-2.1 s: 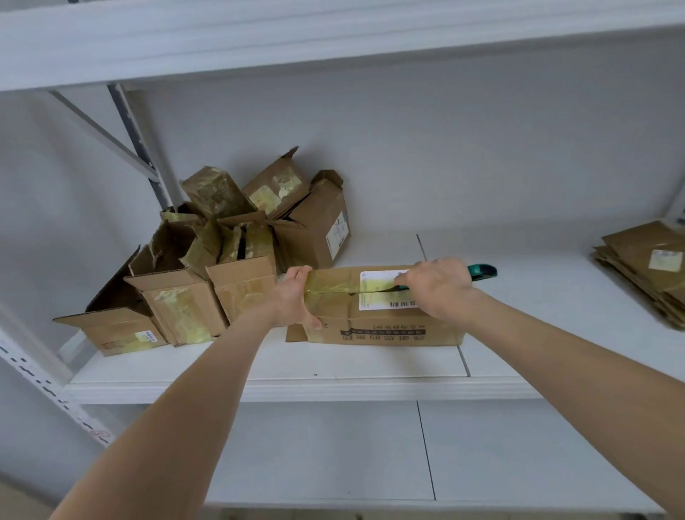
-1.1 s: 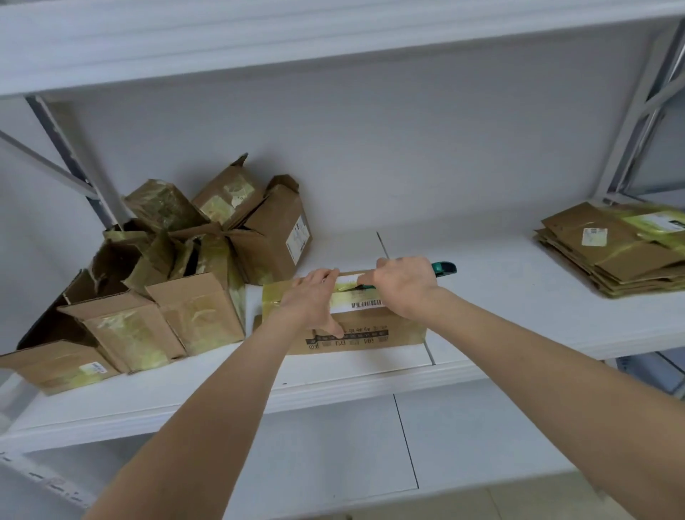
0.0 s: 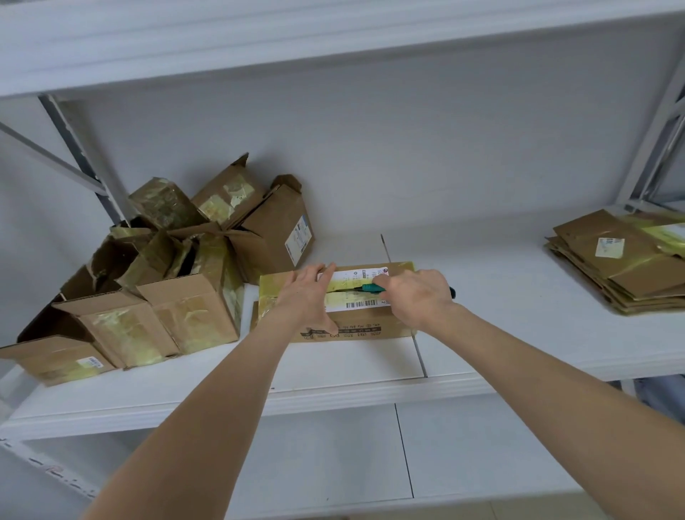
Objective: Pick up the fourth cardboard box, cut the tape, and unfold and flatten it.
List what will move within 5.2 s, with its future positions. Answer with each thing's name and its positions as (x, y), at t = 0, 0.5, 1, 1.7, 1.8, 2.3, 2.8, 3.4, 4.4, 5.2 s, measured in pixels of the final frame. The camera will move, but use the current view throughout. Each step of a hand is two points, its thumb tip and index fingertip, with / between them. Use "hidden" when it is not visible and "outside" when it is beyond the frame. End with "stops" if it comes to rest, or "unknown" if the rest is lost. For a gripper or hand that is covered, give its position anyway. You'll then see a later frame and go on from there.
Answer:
green utility knife: (401, 289) (421, 290) (419, 292) (437, 296) (442, 291) (438, 283) (479, 279) (465, 302) (479, 291) (452, 322)
left hand: (340, 329)/(333, 259) (339, 329)/(333, 263) (338, 334)/(332, 265) (334, 334)/(331, 266) (334, 334)/(331, 266) (344, 333)/(341, 265) (358, 329)/(352, 268) (382, 323)/(372, 253) (375, 327)/(362, 258) (375, 329)/(362, 260)
right hand: (388, 285)/(377, 279) (404, 286)/(392, 283) (409, 297)/(388, 286) (425, 297)/(407, 285) (431, 292)/(414, 284) (423, 276)/(405, 277) (477, 274)/(455, 284) (452, 282)/(445, 278) (461, 285)/(437, 285) (442, 301)/(423, 283)

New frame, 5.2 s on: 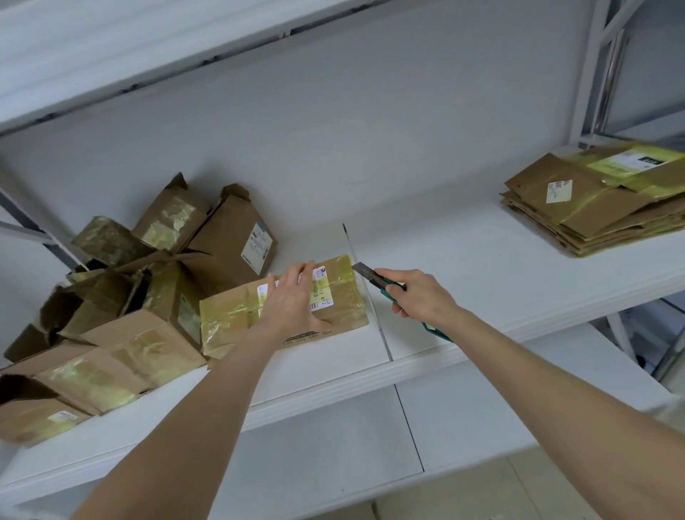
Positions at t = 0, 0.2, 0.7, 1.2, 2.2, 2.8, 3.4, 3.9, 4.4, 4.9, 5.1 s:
long cardboard box with yellow tape and black print: (284, 307) (284, 306) (284, 306) (284, 306) (283, 309) (334, 319) (376, 292) (381, 281) (290, 297) (268, 309) (268, 309)
green utility knife: (406, 302) (406, 318) (410, 302) (406, 307) (383, 303) (391, 276) (398, 227) (463, 273) (368, 269) (379, 292) (378, 301)
left hand: (334, 325)/(310, 258) (335, 322)/(312, 258) (334, 320)/(313, 258) (335, 321)/(313, 258) (284, 332)/(276, 264) (316, 285)/(299, 261) (341, 306)/(352, 232) (389, 306)/(397, 245) (320, 319)/(316, 255) (307, 330)/(294, 264) (307, 331)/(293, 265)
right hand: (392, 283)/(372, 269) (393, 296)/(374, 280) (399, 280)/(381, 265) (390, 286)/(371, 272) (371, 294)/(371, 287) (374, 257)/(375, 264) (381, 212)/(385, 215) (451, 260)/(456, 250) (358, 268)/(356, 249) (367, 275)/(358, 261) (364, 284)/(351, 270)

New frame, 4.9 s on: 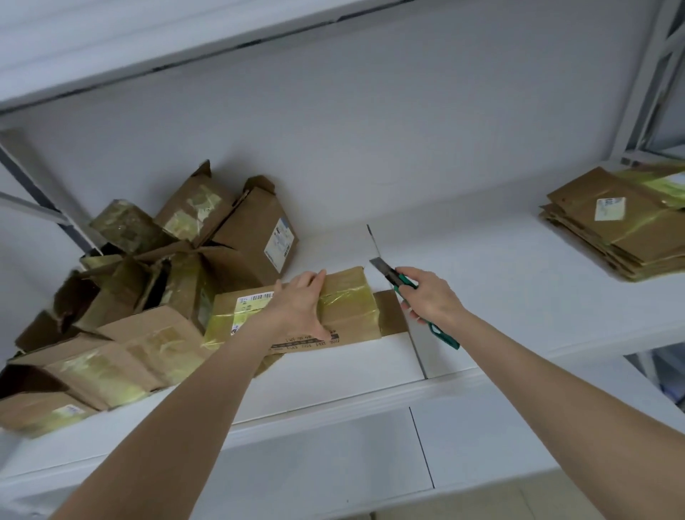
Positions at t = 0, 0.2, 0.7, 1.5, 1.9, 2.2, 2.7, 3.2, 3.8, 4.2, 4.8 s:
green utility knife: (415, 303) (422, 315) (433, 329) (450, 358) (459, 354) (431, 331) (436, 343) (448, 360) (418, 334) (411, 325) (433, 338)
right hand: (403, 284)/(393, 268) (401, 294)/(385, 277) (398, 302)/(384, 284) (404, 320)/(385, 309) (414, 319)/(391, 303) (398, 299)/(382, 298) (398, 310)/(381, 298) (402, 320)/(381, 310) (394, 296)/(380, 294) (389, 295)/(377, 285) (398, 308)/(384, 307)

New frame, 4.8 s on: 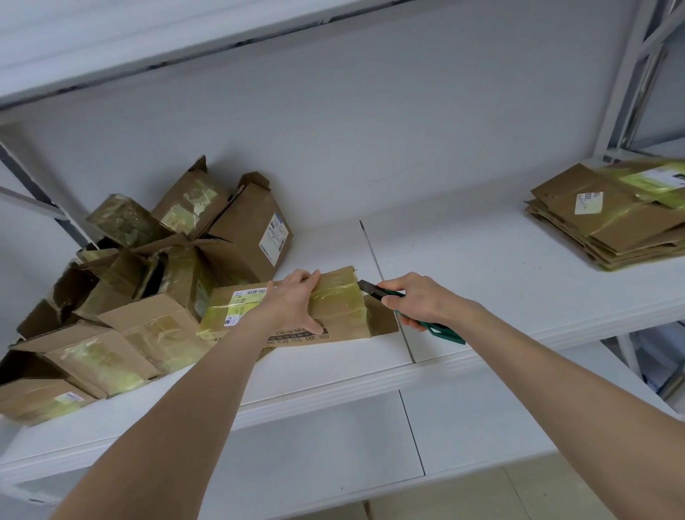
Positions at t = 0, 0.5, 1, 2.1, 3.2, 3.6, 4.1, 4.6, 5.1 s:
long cardboard box with yellow tape and black print: (286, 308) (283, 306) (318, 299) (308, 310) (321, 309) (321, 315) (323, 312) (310, 300) (323, 251)
green utility knife: (413, 312) (455, 291) hidden (411, 315) stops
left hand: (325, 330)/(318, 268) (323, 323)/(311, 264) (345, 285)/(324, 247) (308, 256)/(314, 251) (228, 266)/(203, 248) (310, 282)/(246, 279) (261, 293)/(272, 294) (270, 287)/(270, 286) (277, 268)/(289, 240)
right hand: (387, 295)/(374, 295) (425, 277)/(411, 270) (375, 258)/(405, 253) (361, 294)/(379, 300) (330, 256)/(335, 266) (330, 267)/(328, 274) (345, 267)/(339, 272) (350, 263)/(342, 265) (395, 187)/(351, 229)

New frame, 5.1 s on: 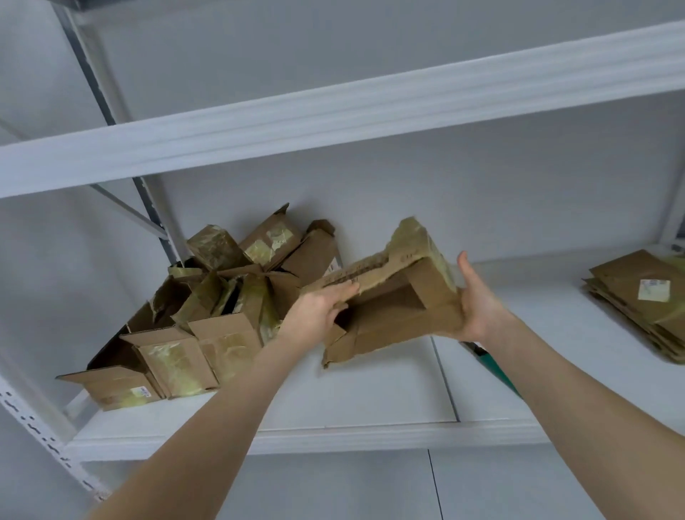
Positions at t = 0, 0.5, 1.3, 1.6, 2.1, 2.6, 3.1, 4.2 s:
long cardboard box with yellow tape and black print: (385, 297) (383, 330) (367, 340) (364, 340) (374, 343) (361, 345) (371, 314) (359, 310)
left hand: (342, 306)/(356, 283) (358, 333)/(360, 314) (308, 315)/(305, 303) (348, 315)/(325, 265) (335, 330)/(347, 327) (338, 370)/(348, 359) (329, 284)/(300, 262) (318, 294)/(325, 294)
right hand: (458, 251)/(412, 282) (419, 306)/(426, 319) (398, 284)/(422, 303) (434, 300)/(428, 307) (459, 318)/(460, 315) (387, 336)/(388, 299) (411, 278)/(408, 294) (401, 306)/(397, 331)

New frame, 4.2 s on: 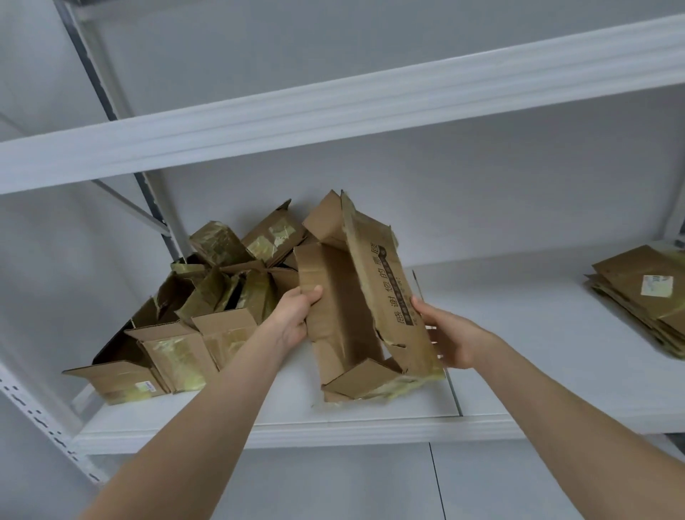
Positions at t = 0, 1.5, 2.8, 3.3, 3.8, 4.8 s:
long cardboard box with yellow tape and black print: (362, 306) (375, 303) (380, 342) (378, 355) (379, 373) (384, 372)
left hand: (321, 289)/(328, 289) (292, 296)/(305, 298) (346, 339)/(349, 312) (390, 369)/(375, 341) (388, 384)/(378, 356) (363, 372)/(343, 342)
right hand: (404, 301)/(400, 326) (418, 309)/(463, 286) (458, 356)/(451, 346) (509, 360)/(505, 343) (395, 362)/(411, 332) (376, 358)/(390, 333)

